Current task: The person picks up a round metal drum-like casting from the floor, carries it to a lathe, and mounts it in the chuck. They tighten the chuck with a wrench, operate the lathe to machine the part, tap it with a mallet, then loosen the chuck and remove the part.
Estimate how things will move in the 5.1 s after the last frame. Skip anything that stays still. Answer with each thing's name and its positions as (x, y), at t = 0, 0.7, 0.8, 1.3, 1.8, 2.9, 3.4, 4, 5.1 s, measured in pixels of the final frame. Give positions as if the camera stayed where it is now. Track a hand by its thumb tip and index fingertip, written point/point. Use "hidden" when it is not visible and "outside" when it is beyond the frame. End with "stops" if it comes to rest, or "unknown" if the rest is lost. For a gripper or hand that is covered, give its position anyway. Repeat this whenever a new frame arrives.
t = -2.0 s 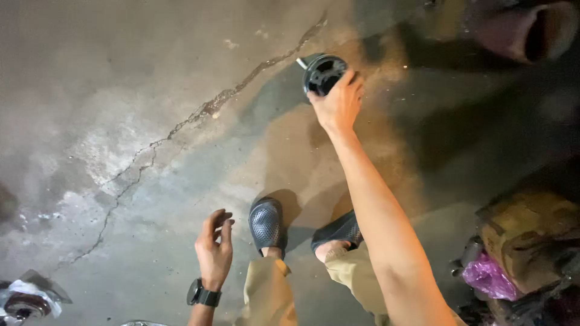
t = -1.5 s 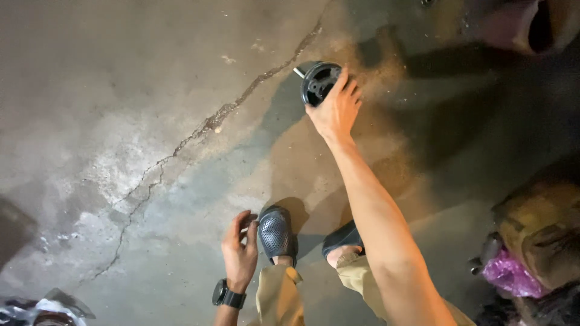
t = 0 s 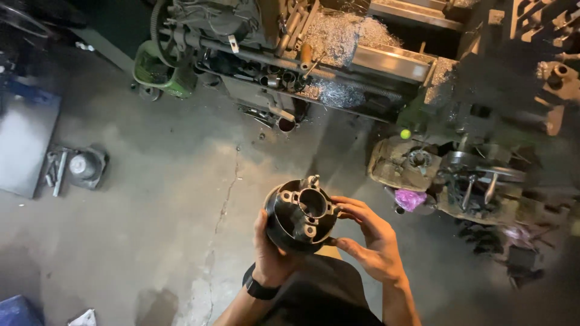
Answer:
round metal drum casting: (300, 216) (211, 102) (197, 71) outside outside (108, 40) (111, 43) outside outside
left hand: (258, 211)/(298, 200) (180, 106)/(204, 79) (163, 72)/(191, 54) outside outside (74, 49)/(107, 28) (74, 45)/(110, 20) outside outside
right hand: (335, 244)/(338, 207) (247, 124)/(235, 109) (233, 94)/(216, 78) outside outside outside outside outside outside

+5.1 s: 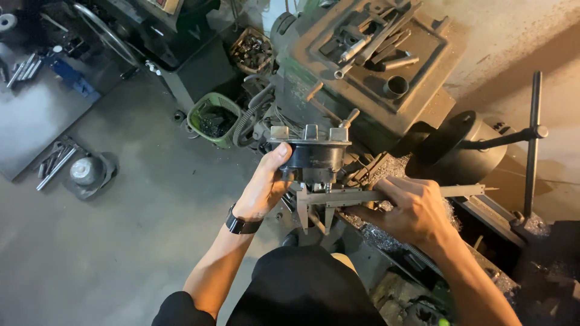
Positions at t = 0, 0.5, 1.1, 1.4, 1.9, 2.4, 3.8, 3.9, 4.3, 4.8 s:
round metal drum casting: (310, 156) (315, 162) (311, 167) (312, 169) (261, 146) (245, 183) (487, 293) (517, 294) (523, 251) (488, 245)
steel vernier caliper: (381, 195) (380, 198) (383, 205) (385, 206) (394, 176) (406, 52) (416, 69) stops
T-handle chuck wrench: (535, 133) (535, 133) (535, 133) (535, 133) (535, 133) (535, 133) (535, 133) (535, 133) (497, 150) (562, 145)
left hand: (282, 148)/(304, 150) (286, 153)/(308, 155) (280, 161)/(296, 154) (280, 160)/(298, 157) (229, 144)/(250, 130) (219, 188)/(240, 170) outside/(521, 281) (555, 263)/outside (509, 174)/(514, 131) outside
right hand: (353, 211)/(379, 201) (358, 215)/(367, 194) (356, 223)/(358, 193) (357, 227)/(360, 194) (381, 193)/(389, 166) (398, 40)/(408, 44) (505, 325)/(485, 304) outside/(520, 305) (545, 276)/(524, 251) (512, 268)/(490, 247)

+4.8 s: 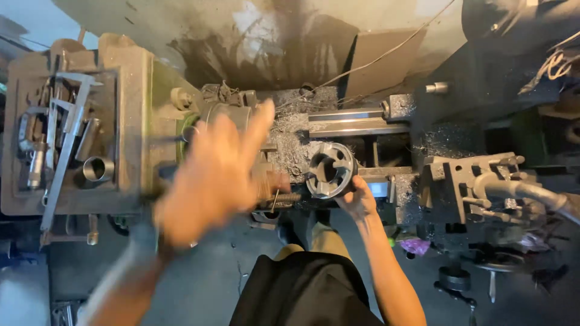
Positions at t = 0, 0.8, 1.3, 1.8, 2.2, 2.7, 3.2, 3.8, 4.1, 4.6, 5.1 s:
round metal drum casting: (330, 170) (299, 142) (290, 136) (289, 128) (297, 131) (290, 136) stops
T-handle chuck wrench: (188, 135) (193, 147) (209, 134) hidden hidden hidden (198, 144) (208, 145) (193, 143) (198, 139) (213, 141)
left hand: (267, 167)/(262, 104) (199, 118)/(168, 76) (247, 177)/(195, 124) (275, 163)/(252, 107) (284, 184)/(257, 118) (251, 125)/(226, 71) (202, 101)/(194, 75) (207, 171)/(155, 130) (189, 95)/(170, 76) (189, 118)/(139, 79) (211, 163)/(145, 119)
right hand: (356, 177)/(338, 165) (301, 147)/(302, 130) (287, 142)/(291, 126) (286, 140)/(289, 127) (288, 137)/(291, 126) (289, 135)/(291, 126) (288, 133)/(286, 130) (288, 135)/(287, 128) (287, 139)/(289, 130) (290, 135)/(291, 128) (289, 136)/(291, 124)

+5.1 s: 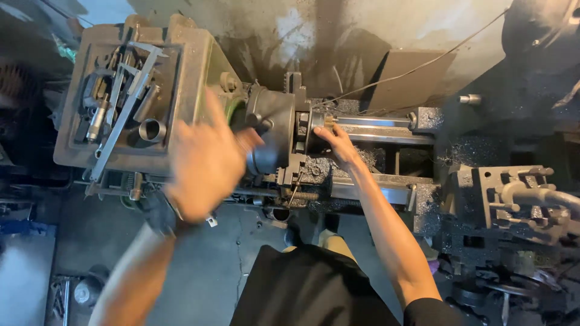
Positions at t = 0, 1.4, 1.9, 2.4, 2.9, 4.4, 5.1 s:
T-handle chuck wrench: (256, 122) (260, 112) (249, 107) (256, 113) (262, 118) (245, 123) (257, 115)
left hand: (258, 138)/(204, 92) (285, 185)/(284, 158) (326, 110)/(316, 104) (303, 73)/(292, 75) (278, 97)/(247, 56) (310, 74)/(300, 67) (229, 136)/(233, 127)
right hand: (318, 131)/(319, 123) (316, 134)/(318, 127) (317, 136)/(320, 128) (317, 139)/(322, 129) (309, 138)/(320, 128) (304, 142)/(312, 129) (281, 108)/(280, 78)

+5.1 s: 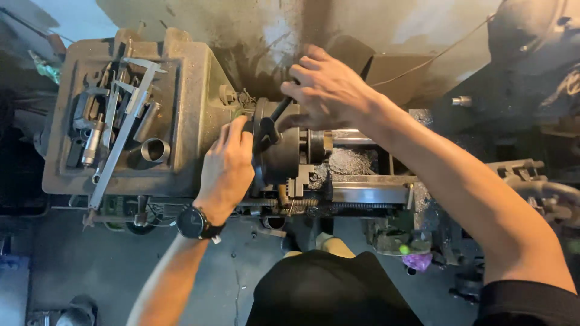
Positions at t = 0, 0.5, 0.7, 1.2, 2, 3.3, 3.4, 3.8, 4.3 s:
T-handle chuck wrench: (269, 125) (279, 109) (378, 85) (399, 192) (374, 192) (381, 184) (386, 188) (381, 196) (375, 198)
round lathe chuck: (277, 145) (277, 145) (277, 145) (274, 132) (277, 138) (274, 148) (270, 143) (281, 138) (279, 142)
left hand: (243, 148)/(247, 139) (263, 140)/(247, 88) (254, 117)/(235, 88) (307, 84)/(296, 76) (302, 200)/(302, 191) (311, 99)/(289, 78) (309, 86)/(297, 84) (310, 140)/(302, 131) (306, 196)/(308, 192)
right hand: (291, 117)/(289, 87) (260, 132)/(268, 114) (349, 86)/(352, 77) (386, 187)/(386, 184) (361, 187)/(361, 184) (368, 178)/(368, 175) (372, 184)/(371, 180) (368, 192)/(368, 189) (362, 191)/(362, 189)

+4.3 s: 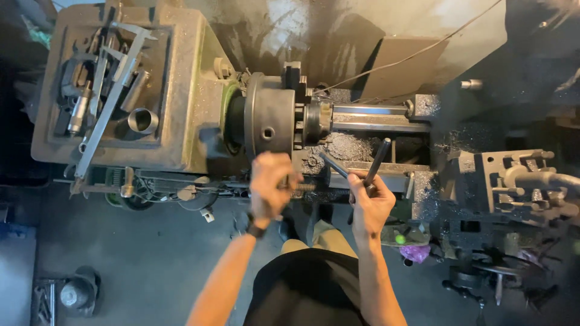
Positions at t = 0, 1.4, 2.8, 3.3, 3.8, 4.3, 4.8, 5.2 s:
T-handle chuck wrench: (364, 183) (368, 177) (394, 113) (376, 117) (403, 161) (402, 166) (400, 170) (394, 170)
left hand: (294, 176)/(294, 172) (295, 157)/(289, 143) (301, 66)/(293, 54) (302, 66)/(295, 55) (299, 101)/(288, 103) (286, 209)/(283, 199) (309, 59)/(284, 51) (303, 61)/(293, 56)
right hand: (352, 175)/(352, 173) (355, 171)/(355, 169) (381, 99)/(386, 110) (363, 107)/(364, 113) (398, 146)/(397, 160) (399, 152)/(400, 167) (394, 156)/(395, 172) (385, 157)/(386, 170)

